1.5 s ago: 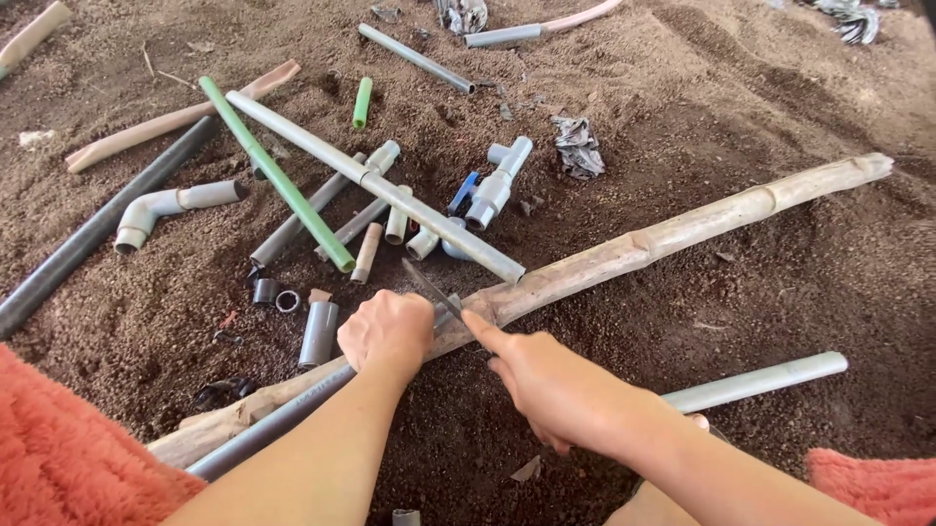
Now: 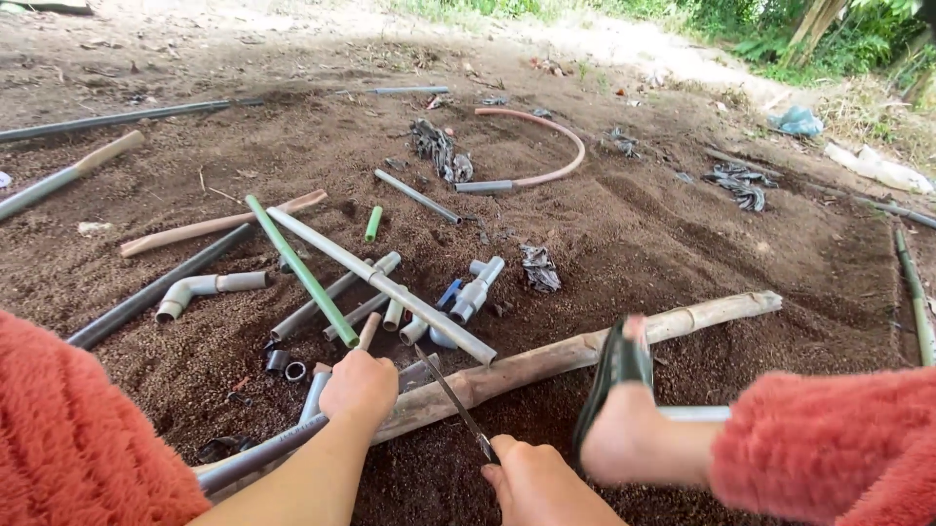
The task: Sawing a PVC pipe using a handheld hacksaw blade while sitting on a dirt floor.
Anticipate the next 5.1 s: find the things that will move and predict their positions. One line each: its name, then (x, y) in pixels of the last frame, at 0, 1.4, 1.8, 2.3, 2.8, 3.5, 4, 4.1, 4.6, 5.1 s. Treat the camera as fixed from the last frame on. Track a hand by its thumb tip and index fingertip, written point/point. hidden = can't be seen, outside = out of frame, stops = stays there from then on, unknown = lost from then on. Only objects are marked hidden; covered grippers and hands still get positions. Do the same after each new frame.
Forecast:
long dark gray PVC pipe: (278, 447) (353, 390) (243, 432) (206, 456) (217, 456) (182, 491) (224, 471) (221, 471) (241, 498) (252, 501)
hand saw with serrated blade: (471, 424) (487, 458) (475, 445) (480, 446) (512, 398) (437, 445) (454, 433) (456, 430) (452, 425) (461, 404)
left hand: (375, 367)/(371, 377) (356, 358)/(359, 423) (364, 340)/(371, 392) (365, 336)/(369, 388) (395, 324)/(406, 372) (351, 371)/(351, 410) (366, 358)/(357, 397) (365, 355)/(359, 401) (390, 375)/(389, 421) (419, 382)/(409, 414)
right hand: (492, 482)/(495, 474) (499, 469)/(485, 494) (475, 473)/(470, 493) (491, 483)/(484, 498) (535, 438)/(527, 451) (464, 489)/(470, 497) (483, 480)/(488, 486) (487, 483)/(486, 480) (484, 470)/(479, 470) (469, 429)/(468, 463)

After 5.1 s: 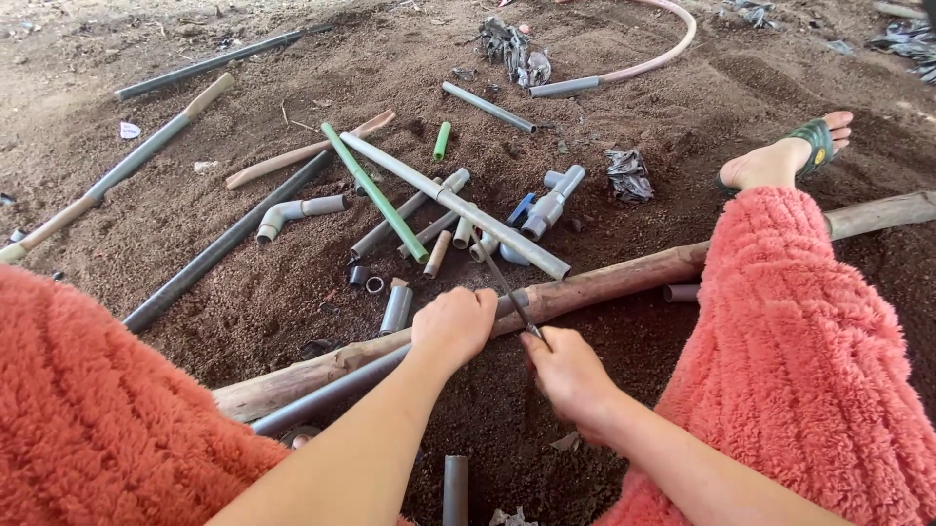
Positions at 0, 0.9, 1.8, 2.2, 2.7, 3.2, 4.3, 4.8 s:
long dark gray PVC pipe: (339, 392) (333, 374) (320, 367) (310, 397) (355, 364) (339, 359) (349, 378) (363, 370)
hand saw with serrated blade: (524, 316) (528, 318) (536, 304) (546, 306) (553, 278) (534, 294) (527, 297) (534, 264)
left hand: (482, 295)/(475, 327) (481, 286)/(471, 308) (468, 253)/(462, 279) (493, 278)/(497, 314) (506, 244)/(497, 280) (473, 254)/(462, 273) (477, 265)/(467, 291) (500, 273)/(497, 283)
right hand: (532, 339)/(532, 370) (552, 341)/(551, 364) (563, 350)/(563, 358) (556, 317)/(557, 353) (588, 344)/(576, 305) (575, 352)/(568, 333) (566, 370)/(563, 367) (547, 292)/(549, 319)

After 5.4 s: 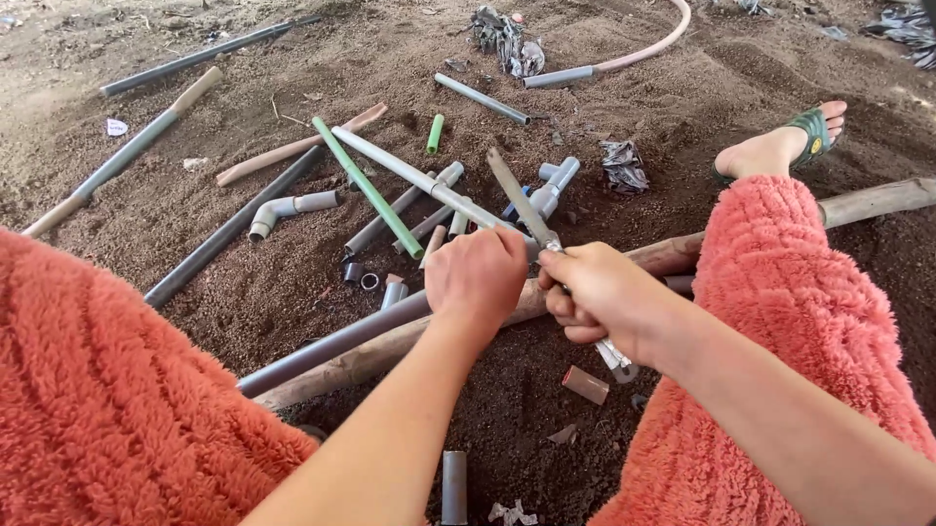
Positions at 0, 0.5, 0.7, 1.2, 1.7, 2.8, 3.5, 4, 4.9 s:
long dark gray PVC pipe: (336, 345) (298, 379) (436, 342) (456, 349) (401, 399) (441, 355) (464, 371) (460, 371) (470, 356)
hand saw with serrated blade: (547, 241) (605, 263) (615, 291) (625, 292) (655, 293) (603, 300) (629, 298) (619, 291) (622, 300)
left hand: (504, 241)/(494, 280) (516, 236)/(525, 275) (542, 283)/(532, 297) (556, 337)/(543, 306) (581, 324)/(570, 289) (539, 318)/(527, 312) (559, 347)/(552, 317) (560, 346)/(553, 319) (563, 337)/(548, 303)
right hand: (550, 253)/(543, 288) (595, 278)/(589, 306) (595, 303)/(588, 320) (600, 305)/(583, 307) (626, 292)/(617, 295) (593, 307)/(575, 320) (590, 332)/(589, 325) (590, 330)/(585, 330) (604, 318)/(591, 306)

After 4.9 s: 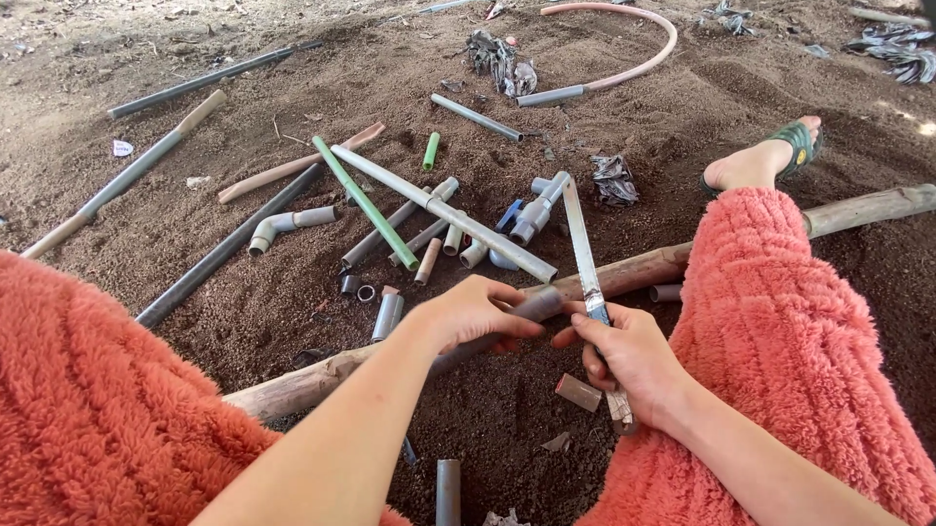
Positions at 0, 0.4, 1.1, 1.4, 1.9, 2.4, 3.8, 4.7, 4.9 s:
long dark gray PVC pipe: (450, 358) (331, 381) (335, 380) (339, 375) (346, 378) (352, 378) (351, 379) (350, 378) (362, 385)
hand saw with serrated blade: (594, 300) (509, 326) (491, 323) (478, 322) (466, 310) (463, 299) (466, 311) (475, 323) (473, 317)
left hand: (538, 336)/(527, 305) (450, 319)/(448, 310) (449, 327)/(443, 327) (441, 325)/(444, 329) (441, 325)/(442, 330) (443, 323)/(444, 328) (445, 326)/(447, 333) stops
right hand: (576, 317)/(565, 307) (545, 375)/(516, 322) (561, 418)/(519, 334) (529, 401)/(503, 340) (523, 355)/(487, 314) (503, 345)/(477, 306) (522, 363)/(484, 318) (528, 387)/(494, 333) (516, 370)/(489, 325)

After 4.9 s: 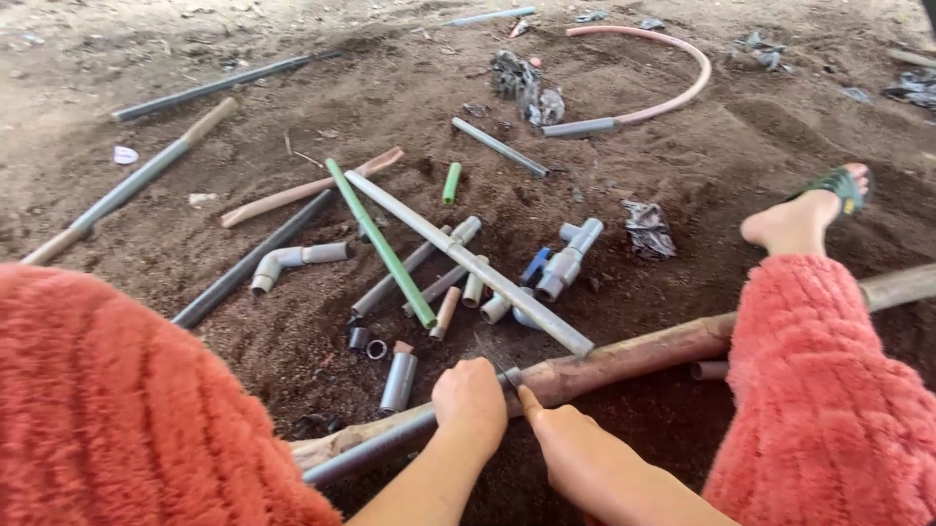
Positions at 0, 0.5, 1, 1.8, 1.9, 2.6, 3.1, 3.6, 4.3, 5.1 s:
left hand: (479, 389)/(481, 393) (479, 393)/(480, 395) (472, 392)/(475, 397) (470, 386)/(473, 392) (469, 389)/(473, 393) (476, 398)/(477, 399) (473, 391)/(474, 395) (470, 391)/(472, 392) (477, 394)/(478, 386) (472, 369)/(477, 378)
right hand: (561, 456)/(528, 393) (548, 441)/(520, 383) (553, 461)/(527, 400) (554, 432)/(518, 384) (559, 443)/(531, 397) (529, 396)/(543, 428) (634, 366)/(646, 353) (632, 416)/(628, 392) (572, 479)/(540, 424) (548, 377)/(570, 477)

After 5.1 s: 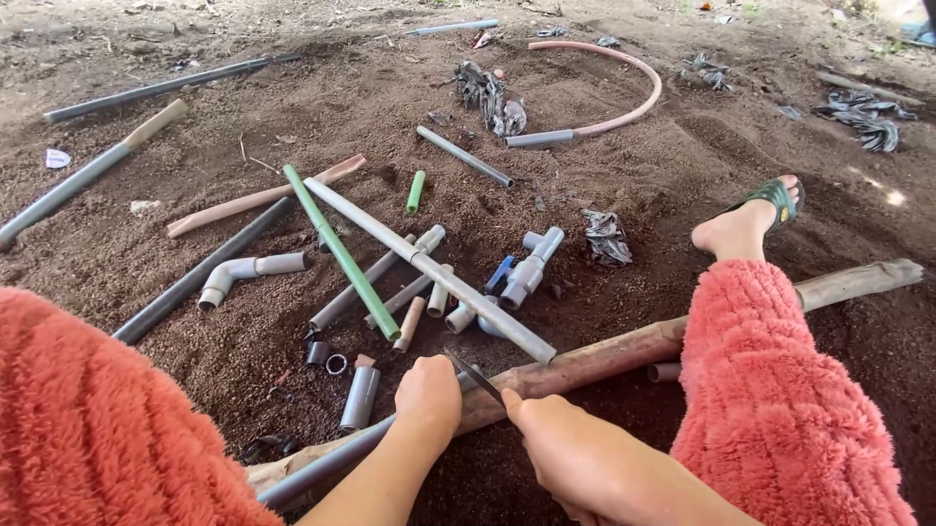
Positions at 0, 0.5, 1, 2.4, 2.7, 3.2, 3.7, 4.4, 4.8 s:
long dark gray PVC pipe: (336, 460) (337, 460) (343, 461) outside outside outside outside outside (300, 513)
hand saw with serrated blade: (487, 386) (488, 387) (505, 389) (592, 390) (579, 388) (574, 378) (574, 390) (591, 393) (590, 399)
left hand: (442, 383)/(447, 392) (447, 397)/(452, 399) (446, 393)/(451, 395) (511, 442)/(491, 445) (562, 431)/(522, 479) (581, 416)/(533, 470) (531, 464)/(520, 449) (511, 433)/(509, 463) (501, 425)/(493, 413)
right hand: (518, 392)/(539, 494) (556, 466)/(515, 401) (554, 415)/(529, 432) (575, 403)/(564, 413) (574, 376)/(551, 397) (576, 366)/(566, 415) (569, 387)/(547, 411) (559, 416)/(542, 395) (573, 421)/(547, 401)

